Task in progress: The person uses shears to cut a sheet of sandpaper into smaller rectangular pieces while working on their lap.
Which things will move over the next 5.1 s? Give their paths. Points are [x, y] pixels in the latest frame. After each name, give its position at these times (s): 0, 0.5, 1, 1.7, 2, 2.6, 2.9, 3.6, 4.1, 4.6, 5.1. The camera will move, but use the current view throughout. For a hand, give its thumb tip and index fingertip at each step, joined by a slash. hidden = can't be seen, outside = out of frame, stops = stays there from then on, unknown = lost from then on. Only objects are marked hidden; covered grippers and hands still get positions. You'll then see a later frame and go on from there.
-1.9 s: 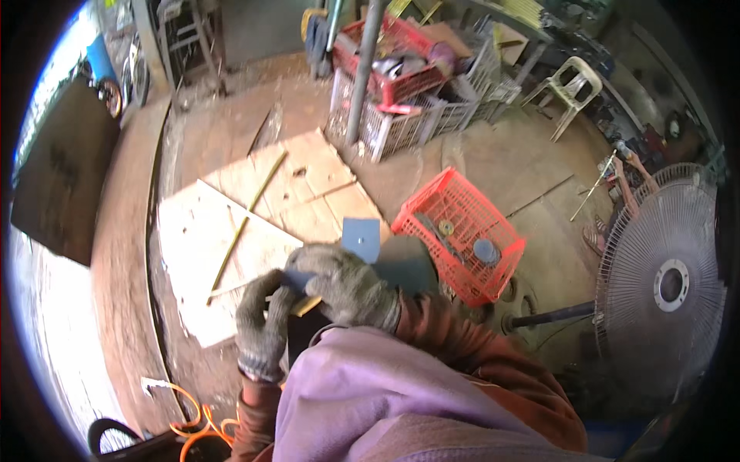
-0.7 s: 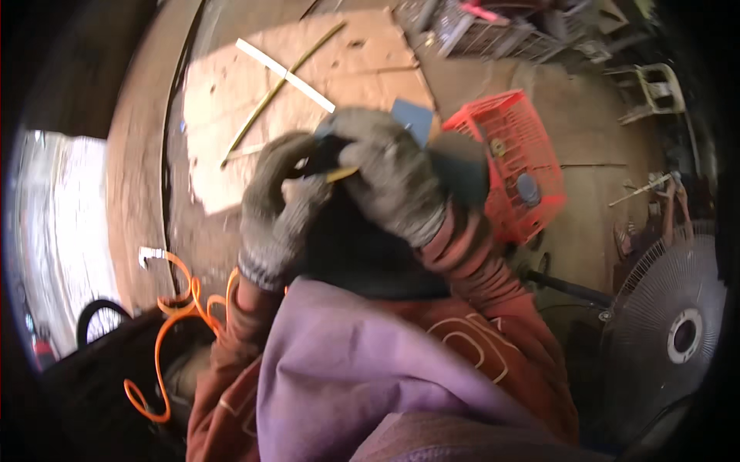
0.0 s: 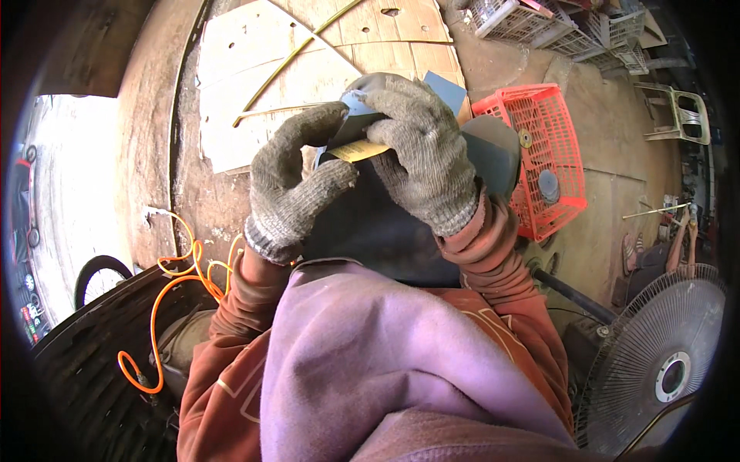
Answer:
left hand: [352, 172]/[334, 114] [320, 133]/[320, 106] [320, 133]/[326, 114] [323, 138]/[329, 109] [338, 155]/[327, 110] [346, 180]/[338, 127] [336, 164]/[327, 110] [345, 176]/[329, 113] [327, 171]/[330, 134] [328, 147]/[327, 115] [331, 160]/[328, 123]
right hand: [376, 148]/[378, 132] [376, 155]/[372, 142] [373, 147]/[370, 134] [376, 160]/[374, 150] [374, 156]/[374, 146] [369, 148]/[361, 105] [381, 156]/[365, 132] [377, 153]/[362, 130] [369, 147]/[363, 129] [371, 163]/[361, 146] [371, 161]/[361, 143]

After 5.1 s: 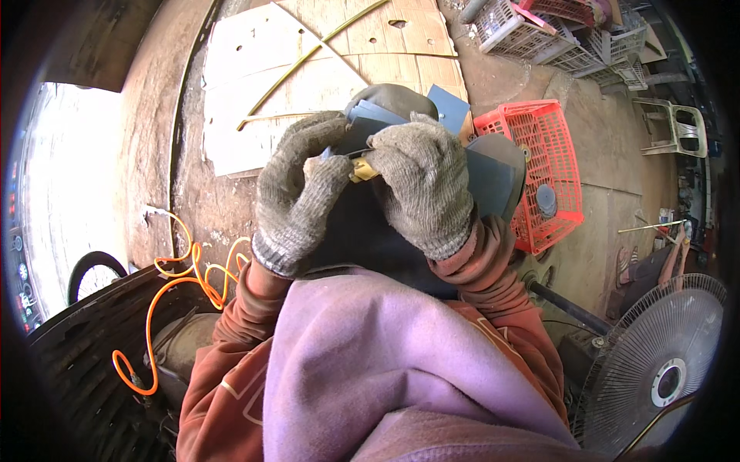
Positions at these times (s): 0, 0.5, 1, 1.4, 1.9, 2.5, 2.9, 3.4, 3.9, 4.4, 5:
left hand: [343, 167]/[341, 131] [355, 184]/[348, 140] [354, 184]/[343, 137] [354, 189]/[342, 136] [356, 187]/[337, 130] [364, 184]/[337, 123] [368, 185]/[340, 123] [368, 210]/[356, 135] [370, 213]/[355, 135] [361, 200]/[335, 127] [361, 199]/[342, 135]
right hand: [381, 171]/[374, 152] [380, 172]/[375, 153] [380, 169]/[377, 152] [380, 171]/[377, 152] [381, 174]/[374, 152] [381, 169]/[372, 151] [380, 171]/[376, 149] [384, 163]/[379, 150] [383, 170]/[378, 152] [380, 170]/[377, 149] [377, 165]/[377, 137]

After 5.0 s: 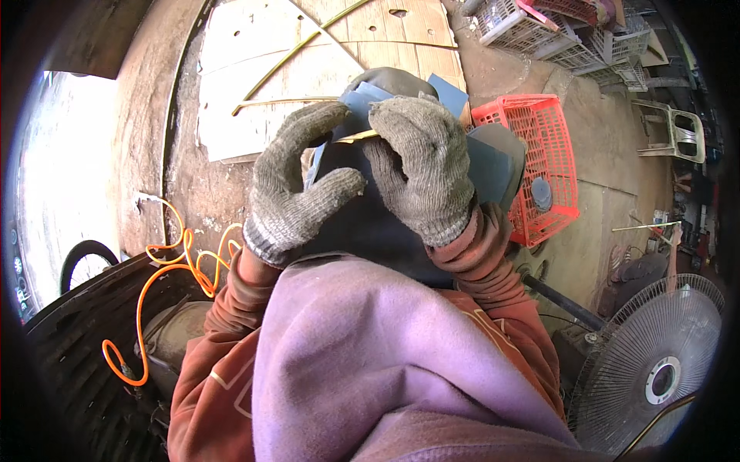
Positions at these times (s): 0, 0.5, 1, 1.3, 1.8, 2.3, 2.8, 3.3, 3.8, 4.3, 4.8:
blue sandpaper sheets with yellow printed backing: [370, 214] [370, 216] [363, 207] [362, 209] [365, 207] [373, 211] [424, 230] [409, 191] [363, 149] [354, 106] [417, 180]
blue sandpaper sheets with yellow printed backing: hidden hidden hidden hidden hidden hidden [410, 145] [551, 161] [541, 176] [562, 198] [562, 198]
left hand: [357, 183]/[340, 116] [350, 193]/[342, 134] [331, 153]/[329, 121] [338, 129]/[334, 105] [345, 132]/[338, 105] [359, 168]/[355, 127] [360, 204]/[377, 179] [323, 138]/[330, 106] [267, 108]/[262, 83] [273, 80]/[303, 60] [313, 126]/[319, 109]
right hand: [375, 148]/[376, 118] [380, 151]/[376, 116] [384, 161]/[378, 141] [382, 167]/[377, 144] [386, 163]/[379, 144] [380, 154]/[382, 136] [429, 133]/[443, 131] [462, 144]/[462, 133] [531, 174]/[533, 169] [538, 140]/[522, 84] [512, 175]/[515, 108]

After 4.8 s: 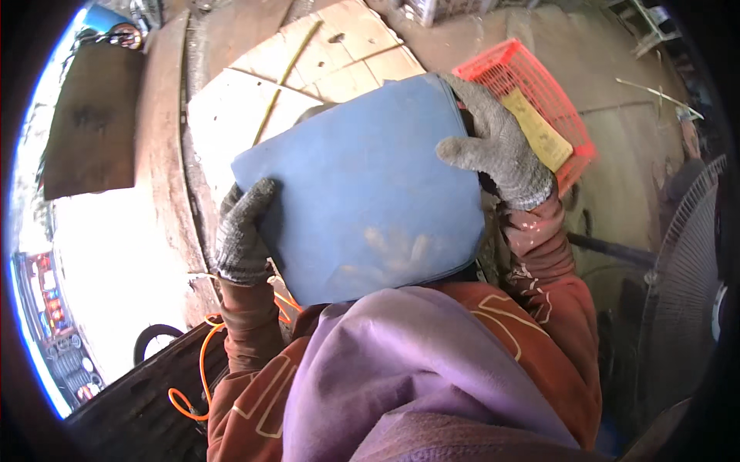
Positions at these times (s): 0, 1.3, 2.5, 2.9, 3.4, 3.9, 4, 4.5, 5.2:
blue sandpaper sheets with yellow printed backing: [364, 191] [379, 160] [320, 209] [365, 180] [322, 151] [326, 113] [335, 135] [344, 130] [337, 138]
left hand: [268, 183]/[275, 165] [270, 115]/[258, 86] [290, 178]/[290, 162] [285, 176]/[291, 161] [293, 160]/[298, 139] [267, 151]/[279, 136] [262, 119]/[285, 115] [293, 141]/[298, 120] [284, 162]/[285, 156]
right hand: [442, 146]/[434, 78] [447, 88]/[448, 74] [313, 166]/[308, 63] [385, 163]/[360, 109] [354, 123]/[347, 101] [390, 68]/[382, 62] [395, 90]/[389, 81] [401, 108]/[407, 98] [388, 93]/[391, 87]

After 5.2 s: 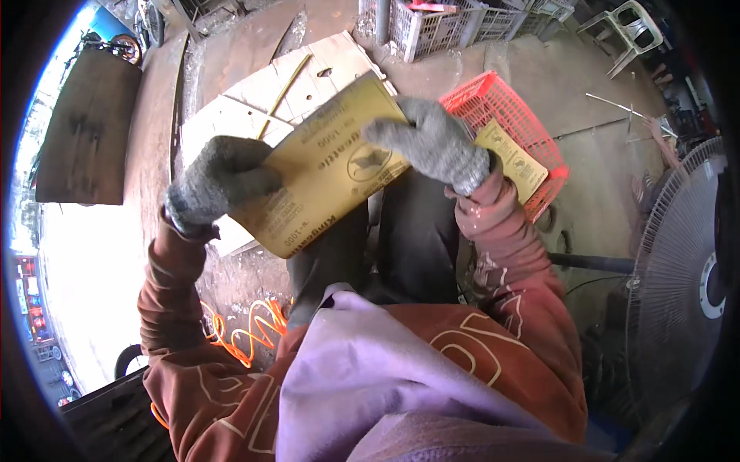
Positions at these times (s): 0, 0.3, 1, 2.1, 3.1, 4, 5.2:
blue sandpaper sheets with yellow printed backing: [324, 167] [333, 112] [349, 134] [334, 117] [354, 142] [260, 118] [270, 98]
left hand: [275, 187]/[276, 182] [289, 94]/[302, 86] [341, 126]/[343, 131] [313, 86]/[316, 94] [342, 117]/[342, 125] [236, 95]/[239, 95] [253, 70]/[251, 79]
right hand: [369, 127]/[373, 122] [382, 16]/[381, 20] [391, 66]/[380, 80] [367, 100]/[357, 124] [397, 87]/[382, 103] [466, 155]/[467, 151] [482, 124]/[485, 120]

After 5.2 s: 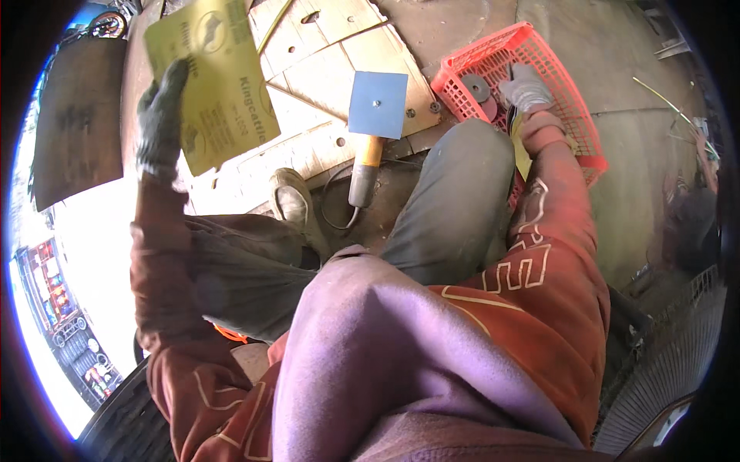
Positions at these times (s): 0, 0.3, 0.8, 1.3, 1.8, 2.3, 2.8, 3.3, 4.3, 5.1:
blue sandpaper sheets with yellow printed backing: [214, 83] [269, 38] [321, 43] [328, 49] stops
metal shears: [509, 98] [526, 105] [524, 111] [500, 124] [501, 115] [525, 134] [529, 50] [342, 46] [347, 63] [364, 20]
left hand: [181, 62]/[189, 64] [259, 20]/[257, 27] [317, 26]/[315, 34] [316, 35]/[312, 41] [316, 36]/[307, 38] [315, 37]/[302, 38] stops
right hand: [507, 82]/[511, 76] [548, 114]/[550, 117] [550, 126]/[549, 122] [502, 128]/[500, 134] [496, 116]/[494, 121] [528, 120]/[523, 113] [532, 18]/[520, 18] [348, 51]/[360, 47] [349, 69]/[361, 66] [364, 28]/[377, 27]

